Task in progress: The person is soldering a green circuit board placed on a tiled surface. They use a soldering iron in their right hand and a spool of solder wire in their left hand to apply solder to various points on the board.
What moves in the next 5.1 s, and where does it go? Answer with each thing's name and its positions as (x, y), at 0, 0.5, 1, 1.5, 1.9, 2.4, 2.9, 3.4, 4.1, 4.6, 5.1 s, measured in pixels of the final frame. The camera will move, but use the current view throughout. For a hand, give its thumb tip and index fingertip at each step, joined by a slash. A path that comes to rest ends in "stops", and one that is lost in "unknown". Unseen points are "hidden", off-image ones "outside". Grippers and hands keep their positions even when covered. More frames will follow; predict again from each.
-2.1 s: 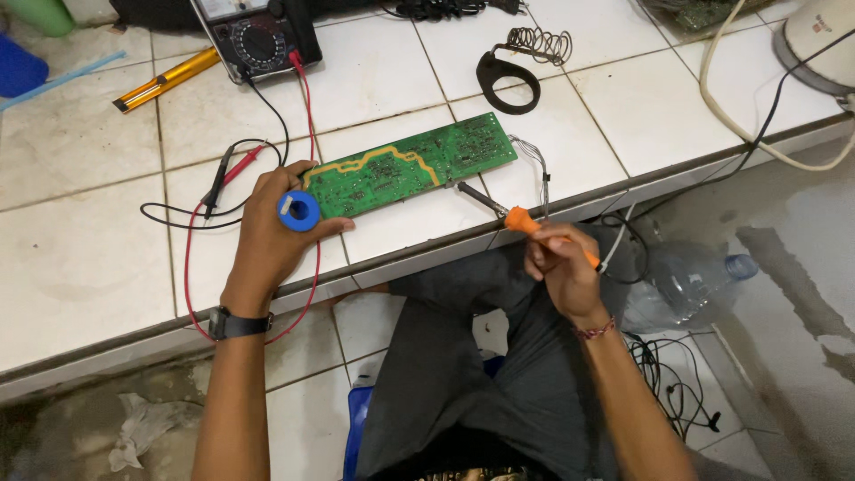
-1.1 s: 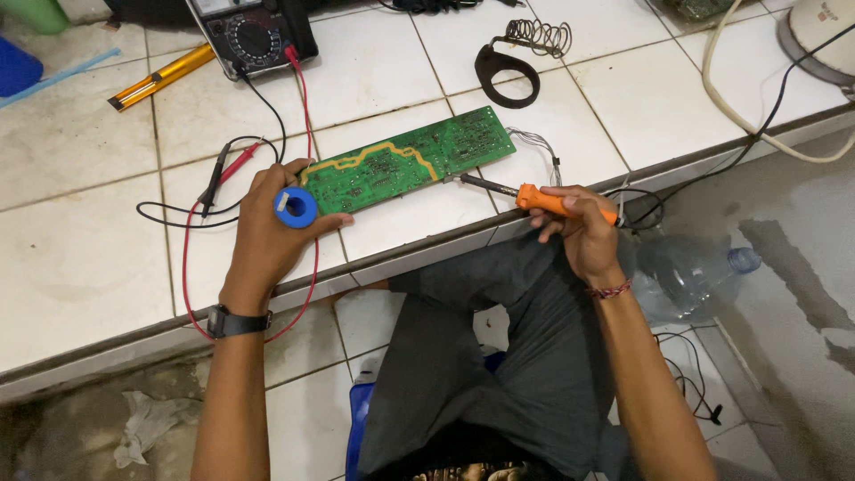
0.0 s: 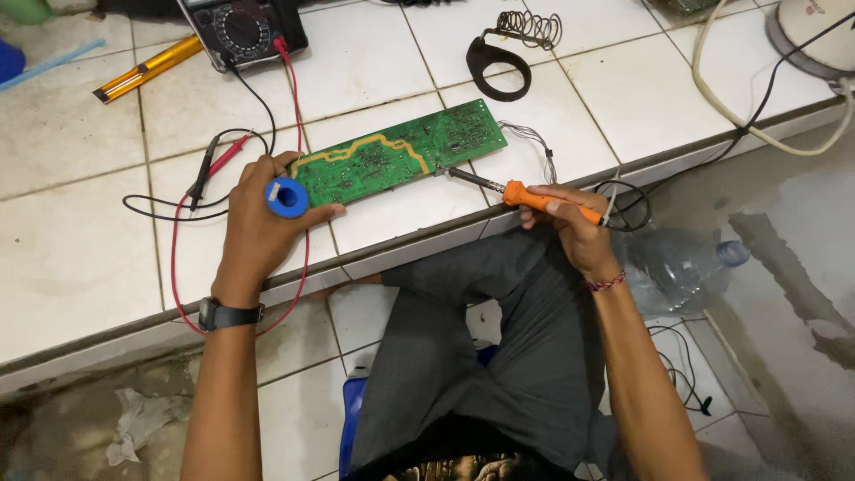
orange-handled soldering iron: (516, 194) (514, 193) (515, 193) (516, 193) (516, 192) (519, 193) (500, 217) (485, 225) (490, 223) (499, 217) (498, 213)
right hand: (547, 206)/(532, 186) (547, 206)/(531, 188) (548, 205)/(529, 187) (548, 204)/(530, 186) (549, 207)/(530, 186) (550, 206)/(533, 187) (514, 251)/(511, 230) (496, 261)/(492, 249) (501, 261)/(494, 242) (515, 244)/(507, 229) (513, 240)/(506, 229)

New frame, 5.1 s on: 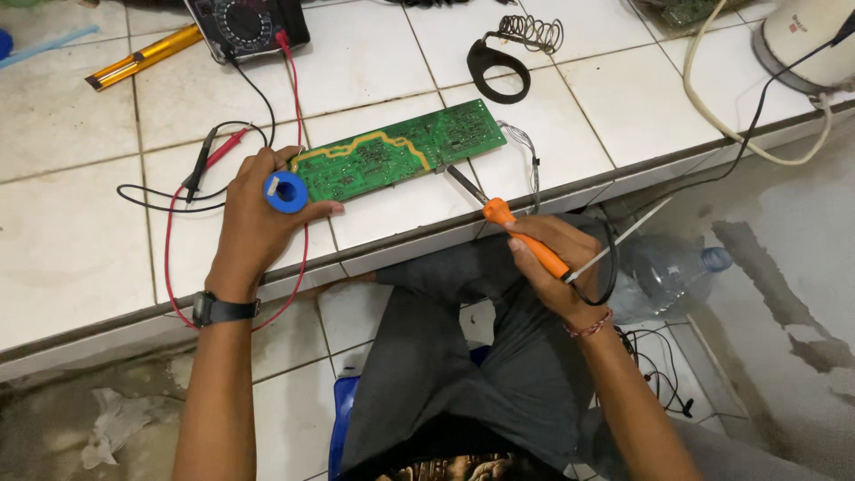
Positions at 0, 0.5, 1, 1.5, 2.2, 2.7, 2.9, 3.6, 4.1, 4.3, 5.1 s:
orange-handled soldering iron: (498, 211) (510, 207) (507, 208) (507, 210) (506, 211) (506, 210) (503, 212) (506, 208) (516, 200) (505, 207) (485, 219)
right hand: (513, 238)/(506, 227) (525, 231)/(520, 218) (526, 230)/(523, 220) (528, 230)/(522, 218) (523, 234)/(517, 221) (525, 234)/(518, 224) (519, 234)/(513, 222) (526, 228)/(520, 216) (535, 221)/(530, 207) (525, 226)/(520, 214) (499, 249)/(499, 233)

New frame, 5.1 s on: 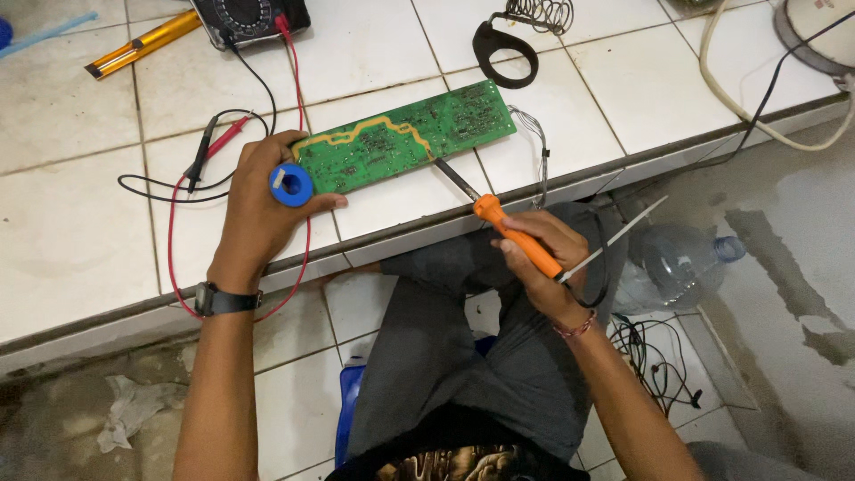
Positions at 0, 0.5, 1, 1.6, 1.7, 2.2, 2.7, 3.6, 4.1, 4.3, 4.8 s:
orange-handled soldering iron: (489, 208) (485, 215) (476, 220) (467, 221) (465, 223) (456, 227) (453, 230) (454, 225) (452, 218) stops
right hand: (504, 239)/(504, 222) (501, 249)/(509, 232) (489, 255)/(497, 241) (478, 254)/(484, 242) (477, 255)/(480, 246) (463, 264)/(461, 258) (460, 265)/(460, 265) (465, 264)/(463, 256) (464, 254)/(461, 246) (461, 256)/(458, 248) (464, 258)/(457, 253)

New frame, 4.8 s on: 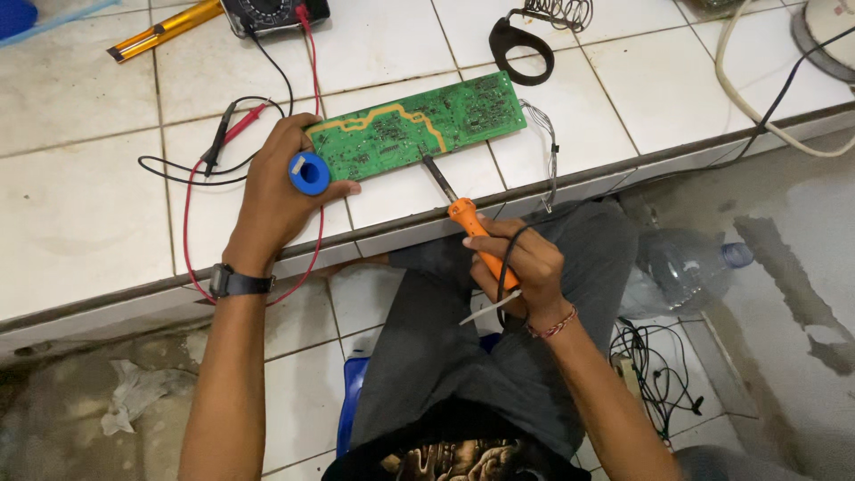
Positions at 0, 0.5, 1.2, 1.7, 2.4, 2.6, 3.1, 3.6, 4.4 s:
orange-handled soldering iron: (462, 211) (466, 206) (466, 204) (481, 200) (472, 202) (471, 201) (479, 190) (481, 184) (482, 184)
blue solder wire spool: (309, 172) (308, 172) (309, 172) (309, 172) (308, 173) (308, 172) (306, 170) (275, 162) (372, 147)
left hand: (360, 188)/(308, 164) (360, 188)/(307, 163) (360, 187)/(307, 163) (359, 189)/(307, 162) (360, 187)/(309, 162) (359, 187)/(308, 164) (358, 184)/(306, 162) (313, 140)/(273, 148) (369, 150)/(370, 138)
right hand: (475, 250)/(468, 245) (482, 244)/(473, 237) (476, 239)/(476, 231) (494, 232)/(493, 231) (483, 235)/(486, 229) (483, 234)/(483, 227) (494, 220)/(499, 202) (497, 216)/(502, 196) (502, 215)/(509, 196)

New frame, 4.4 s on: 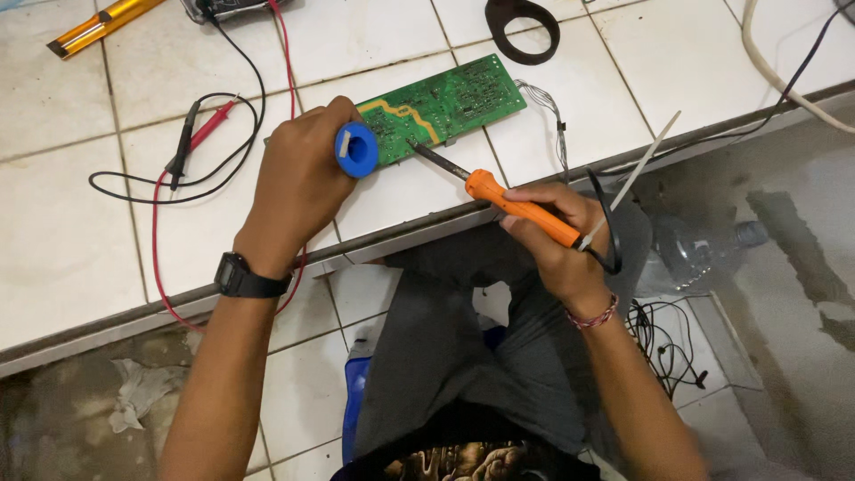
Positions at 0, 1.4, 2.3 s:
blue solder wire spool: (355, 150) (217, 165) (226, 149)
left hand: (353, 152)/(353, 141) (234, 166)/(226, 185) (250, 164)/(240, 162)
right hand: (506, 221)/(513, 199) (520, 210)/(523, 190) (500, 230)/(503, 214)

